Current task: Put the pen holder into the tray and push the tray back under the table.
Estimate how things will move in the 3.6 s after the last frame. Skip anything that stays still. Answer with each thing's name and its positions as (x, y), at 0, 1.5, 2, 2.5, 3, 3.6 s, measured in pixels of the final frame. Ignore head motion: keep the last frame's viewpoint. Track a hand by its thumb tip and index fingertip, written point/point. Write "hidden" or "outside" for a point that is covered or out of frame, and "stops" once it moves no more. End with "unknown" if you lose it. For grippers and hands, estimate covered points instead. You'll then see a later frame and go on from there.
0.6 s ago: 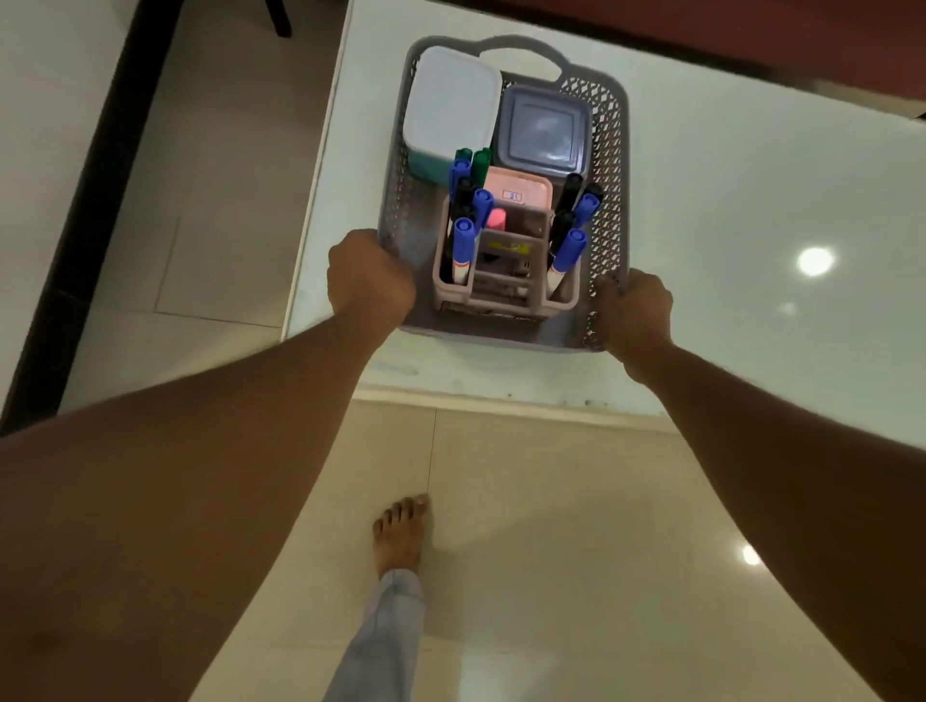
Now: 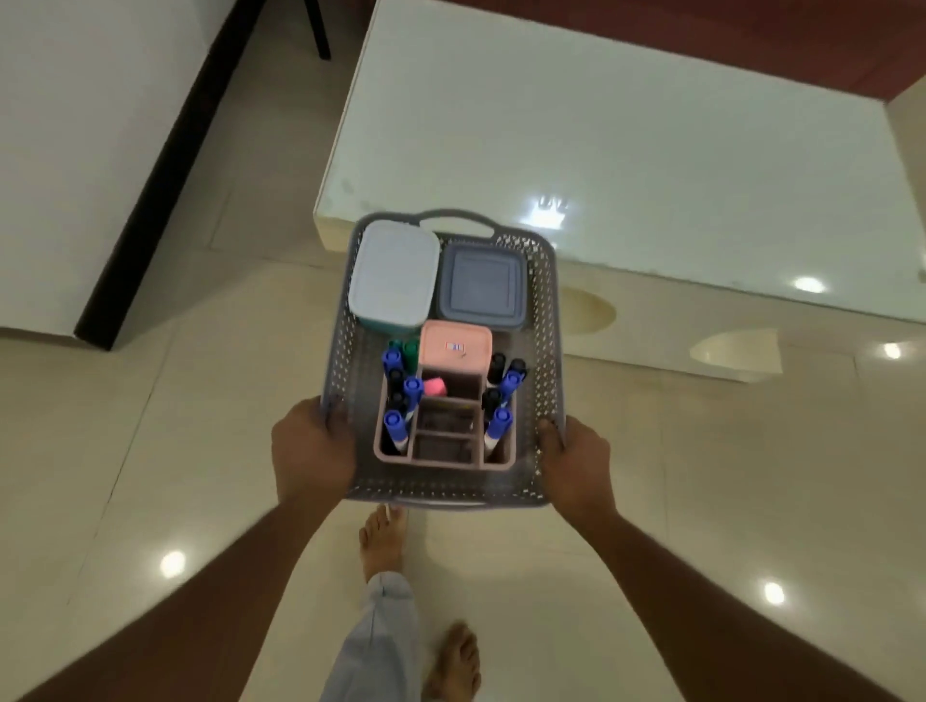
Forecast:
grey perforated plastic tray with contents: (446, 362) (462, 307) (461, 298) (467, 267) (469, 261) (470, 260)
left hand: (329, 414)/(329, 439) (403, 316)/(404, 317) (416, 317)/(416, 315) (420, 291)/(420, 290) (423, 278)/(416, 279) (424, 276)/(419, 281)
right hand: (547, 428)/(540, 450) (509, 331)/(508, 335) (493, 345)/(490, 343) (498, 303)/(504, 300) (498, 297)/(506, 293) (504, 294)/(512, 288)

